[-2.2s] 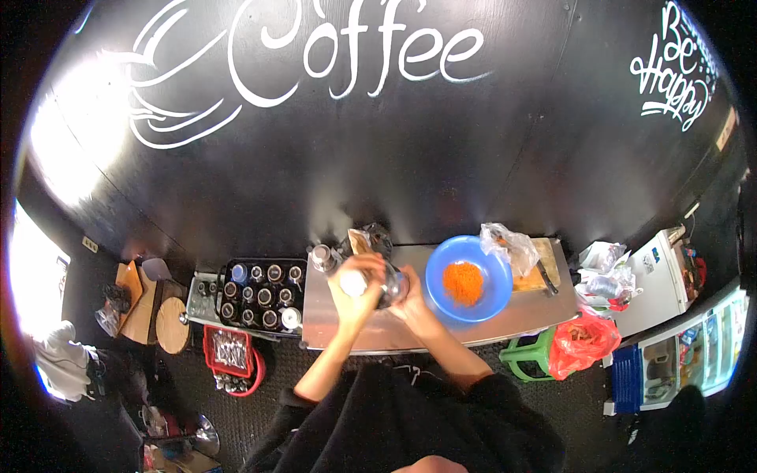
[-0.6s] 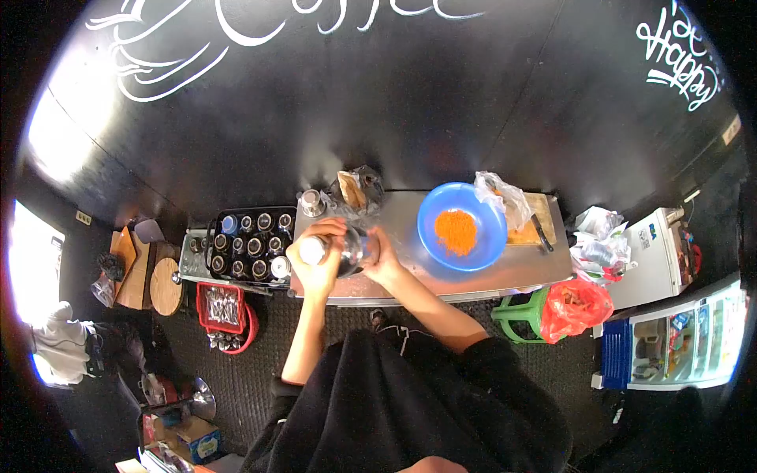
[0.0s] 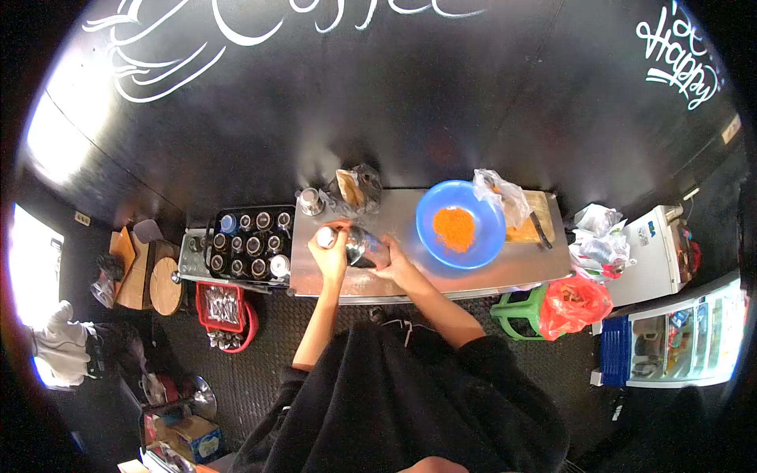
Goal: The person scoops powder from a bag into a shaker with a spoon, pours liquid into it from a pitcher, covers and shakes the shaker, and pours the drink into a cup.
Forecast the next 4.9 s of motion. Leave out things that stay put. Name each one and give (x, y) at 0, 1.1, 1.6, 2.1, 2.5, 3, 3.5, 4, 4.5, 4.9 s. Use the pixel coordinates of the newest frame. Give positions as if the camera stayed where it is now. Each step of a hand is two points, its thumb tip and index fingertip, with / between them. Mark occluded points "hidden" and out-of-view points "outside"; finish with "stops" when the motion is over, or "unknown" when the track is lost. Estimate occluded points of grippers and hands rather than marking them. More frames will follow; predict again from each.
steel shaker lid: (332, 239) (349, 224) (364, 230) stops
left hand: (348, 231)/(346, 227) (369, 241)/(351, 218) (380, 248)/(358, 215) (380, 260)/(341, 232) (388, 282)/(351, 263) (377, 305)/(353, 282) (293, 365)/(268, 345) (229, 434)/(216, 432) outside outside
right hand: (381, 230)/(371, 237) (387, 236)/(384, 238) (383, 246)/(382, 232) (396, 266)/(389, 243) (408, 288)/(393, 266) (401, 300)/(392, 276) (304, 358)/(296, 334) (221, 422)/(211, 411) (191, 463)/(186, 462) outside

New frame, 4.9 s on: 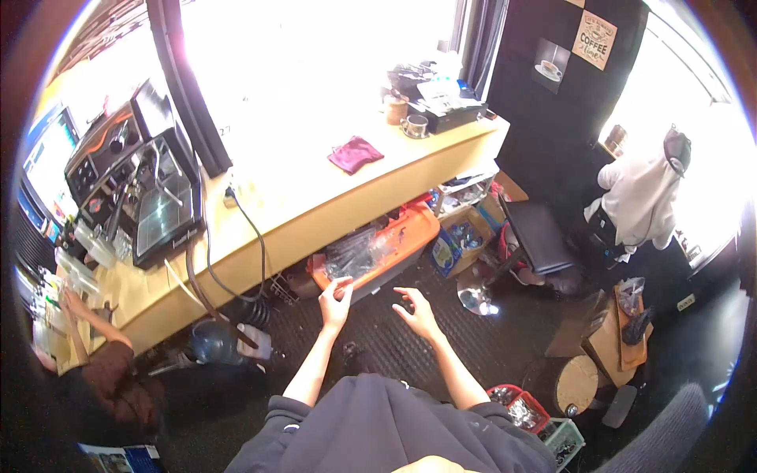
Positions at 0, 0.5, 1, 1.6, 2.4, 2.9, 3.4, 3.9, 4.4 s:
maroon cloth: (355, 155) (355, 155) (351, 153) (410, 180) (525, 399) outside outside hidden outside
left hand: (351, 286)/(349, 278) (342, 173)/(340, 167) (345, 167)/(340, 160) (368, 172)/(372, 172) (520, 348)/(532, 358) outside unknown
right hand: (394, 307)/(397, 289) (366, 204)/(365, 194) (359, 160)/(353, 156) (419, 159)/(415, 154) (531, 454)/(542, 441) outside outside unknown

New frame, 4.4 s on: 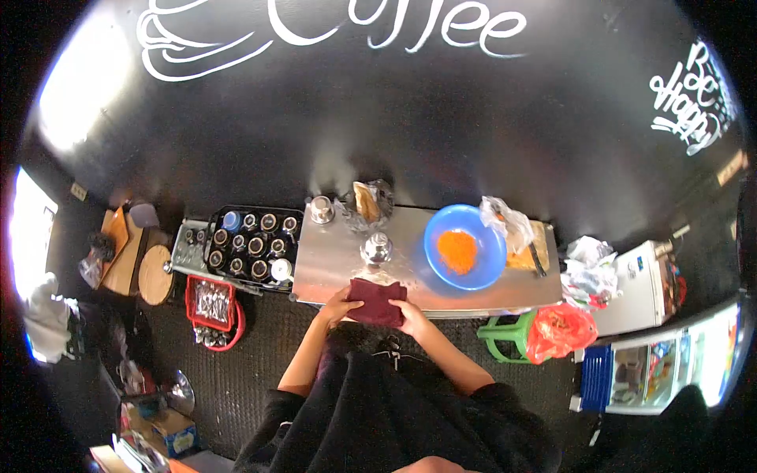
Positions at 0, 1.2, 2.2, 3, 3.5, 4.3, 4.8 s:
maroon cloth: (376, 303) (331, 276) (332, 282) stops
black mug: (259, 270) (259, 270) (259, 270) (256, 264) (259, 267) (256, 265) (306, 272)
left hand: (364, 304)/(366, 287) (337, 300)/(328, 276) (285, 290)/(277, 271) (262, 283)/(265, 260) (263, 276)/(269, 263) (243, 258)/(253, 256) (293, 262)/(306, 254)
right hand: (388, 296)/(383, 293) (343, 312)/(331, 283) (303, 290)/(302, 270) (283, 295)/(285, 283) (283, 297)/(289, 296) (269, 268)/(276, 257) (292, 287)/(312, 255)

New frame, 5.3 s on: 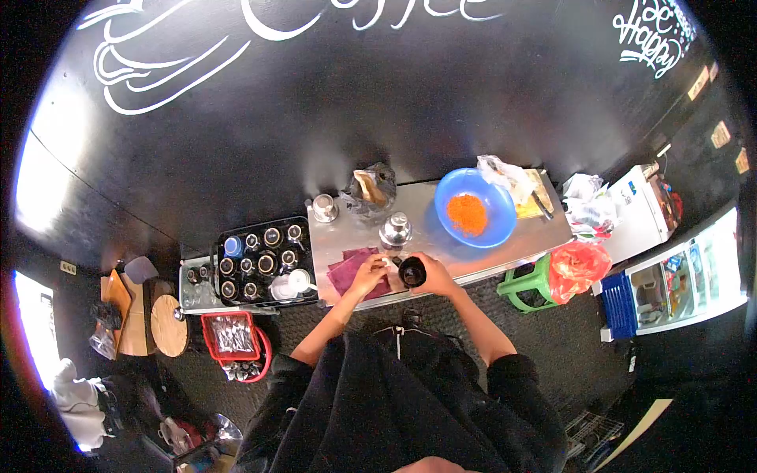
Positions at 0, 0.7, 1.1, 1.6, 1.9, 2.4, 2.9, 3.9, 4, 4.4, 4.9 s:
steel shaker body: (393, 239) (393, 239) (393, 238) (397, 227) (397, 218) (400, 226) (405, 231) (410, 227) (411, 232) (418, 247) (411, 230)
steel shaker lid: (397, 226) (397, 226) (392, 225) (403, 203) (404, 188) (407, 187) (409, 185) (413, 192) (414, 193) (418, 198) (417, 191)
black mug: (412, 272) (423, 244) (429, 246) stops
left hand: (389, 268)/(386, 255) (399, 272)/(375, 257) (407, 246)/(380, 229) (411, 243)/(388, 208) (418, 228)/(397, 195) (414, 230)/(403, 201) (416, 234)/(412, 196) (423, 238)/(413, 202) (423, 244)/(416, 207) (424, 260)/(409, 198) (430, 235)/(402, 193)
right hand: (412, 289)/(412, 257) (418, 260)/(423, 225) (391, 250)/(391, 209) (395, 233)/(402, 192) (399, 223)/(398, 176) (404, 220)/(398, 178) (414, 222)/(393, 181) (415, 229)/(401, 178) (418, 231)/(399, 183) (432, 235)/(404, 186) (405, 225)/(412, 177)

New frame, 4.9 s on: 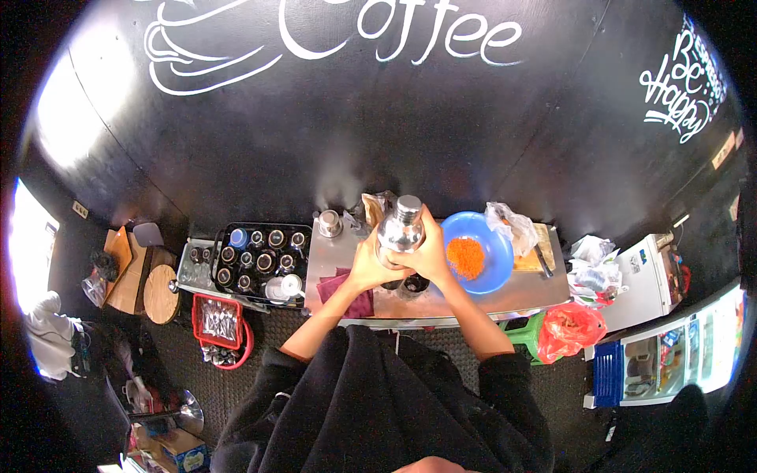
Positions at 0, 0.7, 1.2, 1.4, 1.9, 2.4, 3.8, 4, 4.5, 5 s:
steel shaker body: (394, 259) (399, 283) (389, 249) (391, 261) (393, 274) (382, 248) (386, 269) (375, 268) (375, 281) (371, 282)
steel shaker lid: (405, 223) (414, 236) (405, 215) (404, 220) (403, 227) (402, 209) (417, 232) (408, 244) (396, 242) (397, 242)
left hand: (411, 268)/(394, 223) (400, 297)/(406, 240) (405, 261)/(387, 220) (404, 272)/(394, 229) (399, 288)/(403, 244) (400, 259)/(382, 221) (396, 296)/(391, 248) (387, 289)/(375, 249) (386, 296)/(367, 265) (383, 297)/(365, 267)
right hand: (385, 253)/(403, 209) (414, 276)/(391, 224) (380, 252)/(399, 202) (385, 257)/(398, 206) (405, 277)/(387, 217) (390, 252)/(412, 198) (440, 212)/(405, 217) (420, 226)/(403, 232) (405, 229)/(391, 236) (414, 239)/(406, 242)

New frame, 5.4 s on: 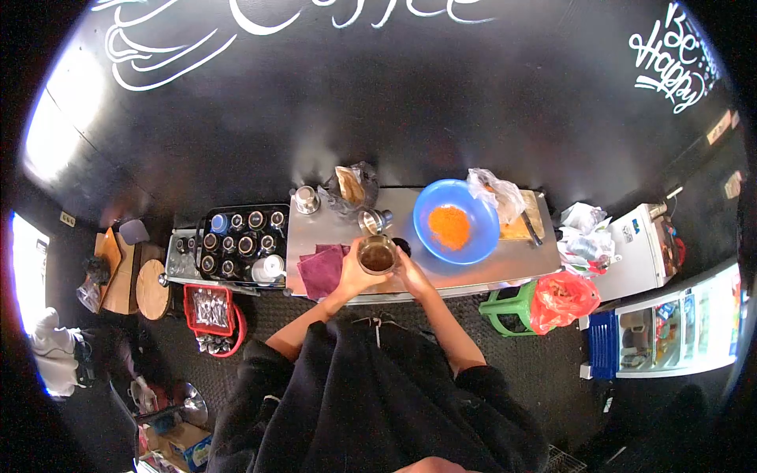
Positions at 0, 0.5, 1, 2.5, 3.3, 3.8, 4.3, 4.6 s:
steel shaker body: (376, 257) (410, 251) (430, 271) (418, 268) (416, 267) (414, 265) stops
black mug: (400, 248) (398, 251) (397, 252) (390, 260) stops
left hand: (390, 273)/(370, 237) (425, 276)/(407, 232) (404, 292)/(391, 240) (368, 287)/(368, 259) stops
right hand: (396, 249)/(385, 246) (410, 272)/(411, 249) (413, 289)/(428, 263) (418, 287)/(432, 259) (422, 289)/(435, 259) (421, 285)/(433, 256) stops

